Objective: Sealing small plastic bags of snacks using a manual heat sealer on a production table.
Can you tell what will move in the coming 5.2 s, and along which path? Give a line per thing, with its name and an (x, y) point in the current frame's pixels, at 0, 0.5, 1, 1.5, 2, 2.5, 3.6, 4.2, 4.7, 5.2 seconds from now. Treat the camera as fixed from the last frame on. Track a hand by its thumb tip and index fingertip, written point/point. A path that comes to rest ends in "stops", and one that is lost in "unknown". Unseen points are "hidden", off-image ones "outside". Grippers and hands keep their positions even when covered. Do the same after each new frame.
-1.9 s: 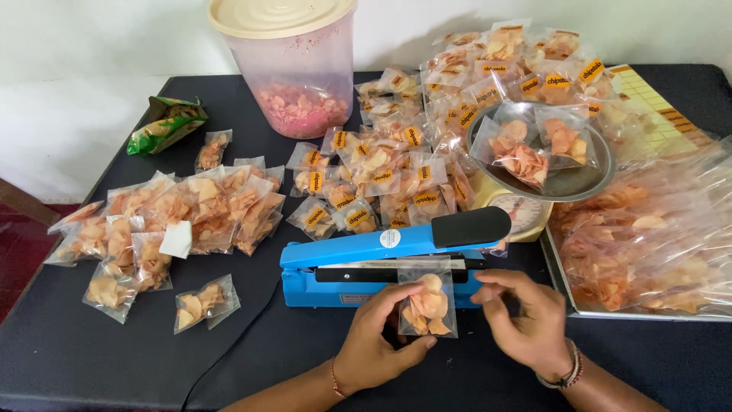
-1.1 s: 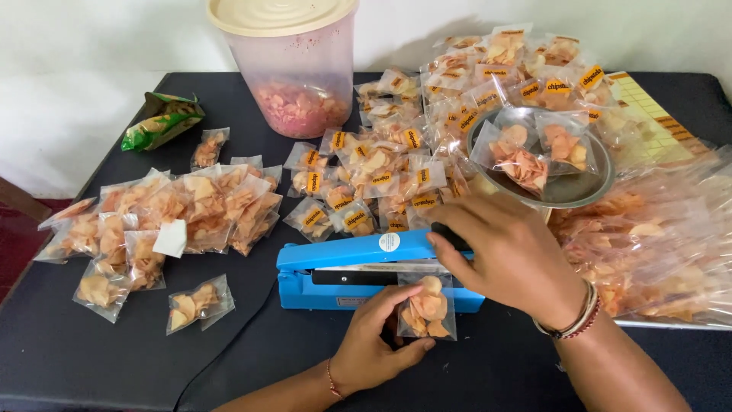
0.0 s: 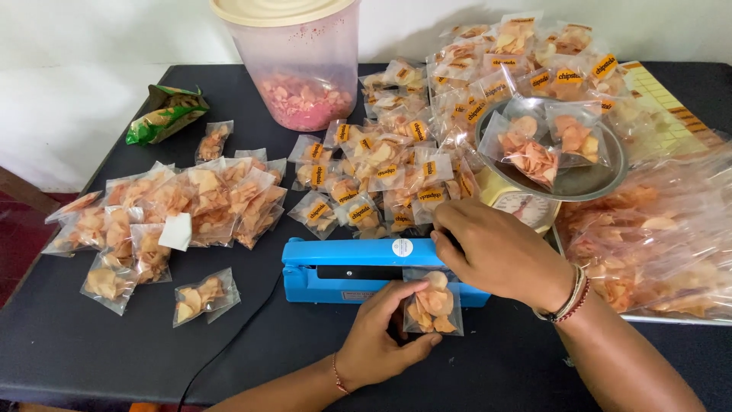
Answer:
left hand: (440, 336)/(429, 283) (439, 334)/(429, 284) (439, 333)/(429, 284) (439, 335)/(428, 286) (439, 335)/(429, 286) (437, 333)/(429, 285) (437, 337)/(428, 281) (436, 339)/(427, 273) (449, 356)/(429, 274) (446, 348)/(421, 270)
right hand: (433, 235)/(451, 245) (436, 237)/(448, 247) (426, 234)/(459, 244) (420, 240)/(427, 247) (417, 244)/(420, 249) (414, 247)/(424, 250) (466, 201)/(455, 208) (451, 210)/(447, 215) (451, 214)/(448, 214) (449, 217)/(445, 215)

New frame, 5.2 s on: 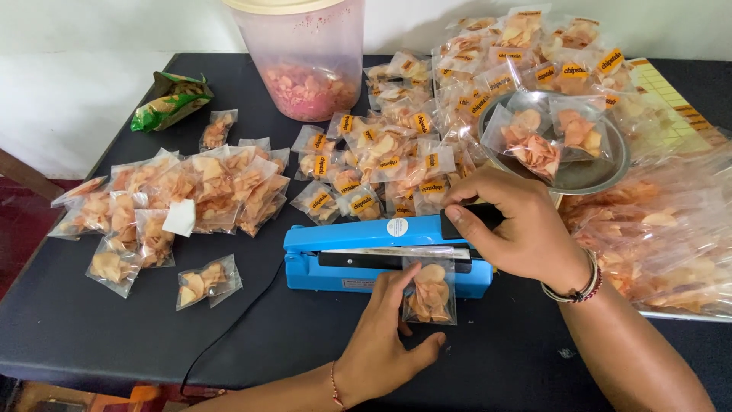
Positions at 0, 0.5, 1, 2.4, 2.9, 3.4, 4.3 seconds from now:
left hand: (443, 337)/(421, 261) (432, 321)/(422, 268) (432, 323)/(423, 267) (415, 331)/(414, 269) (416, 339)/(415, 271) (422, 343)/(418, 269) (435, 352)/(424, 269)
right hand: (450, 208)/(446, 205) (438, 254)/(430, 212) (432, 270)/(425, 229) (446, 276)/(422, 219) (475, 227)/(453, 188) (461, 234)/(446, 195) (455, 231)/(444, 200)

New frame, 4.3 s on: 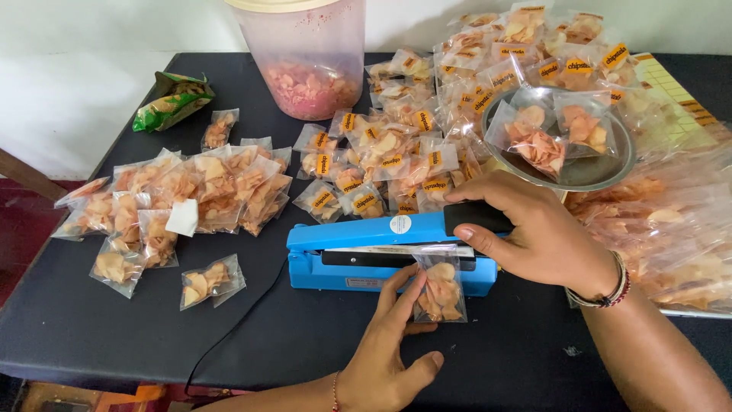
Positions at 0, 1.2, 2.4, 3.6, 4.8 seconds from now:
small clear bag of chips: (439, 290) (455, 300) (410, 314) (425, 308) (427, 307)
left hand: (439, 351)/(428, 268) (436, 363)/(452, 317) (433, 323)/(425, 304) (414, 308)/(414, 308) (421, 316)/(421, 313)
right hand: (459, 230)/(447, 198) (478, 313)/(466, 285) (429, 315)/(441, 313) (441, 313)/(449, 308) (434, 312)/(441, 314)

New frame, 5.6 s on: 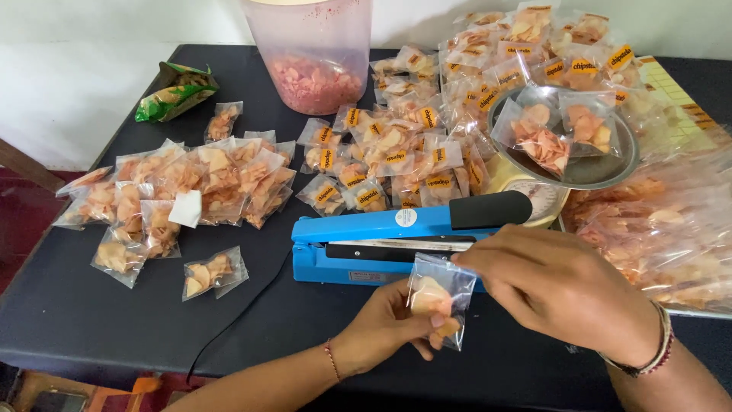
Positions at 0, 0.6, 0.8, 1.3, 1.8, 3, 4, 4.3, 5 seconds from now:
small clear bag of chips: (438, 302) (421, 284) stops
blue heat sealer lever with black handle: (411, 221) (402, 226) (400, 229) (398, 232) stops
left hand: (447, 318)/(450, 311) (432, 287)/(433, 296) (431, 289)/(432, 294) (432, 290)/(431, 295) (430, 288)/(431, 293) stops
right hand: (486, 264)/(463, 264) (462, 231)/(464, 220) (464, 234)/(464, 222) (455, 237)/(437, 208) (453, 239)/(434, 208) (456, 240)/(436, 212) (451, 243)/(434, 225) (452, 240)/(437, 234) (449, 239)/(444, 242)

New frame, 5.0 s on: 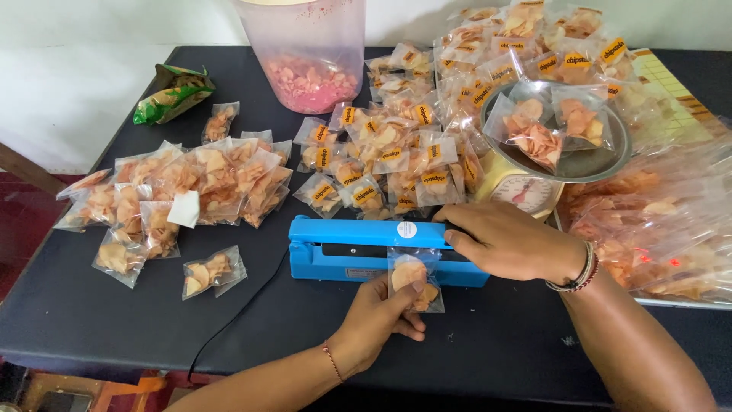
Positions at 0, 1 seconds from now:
blue heat sealer lever with black handle: (392, 232) (402, 218)
right hand: (443, 234)/(439, 237) (479, 207)/(458, 178)

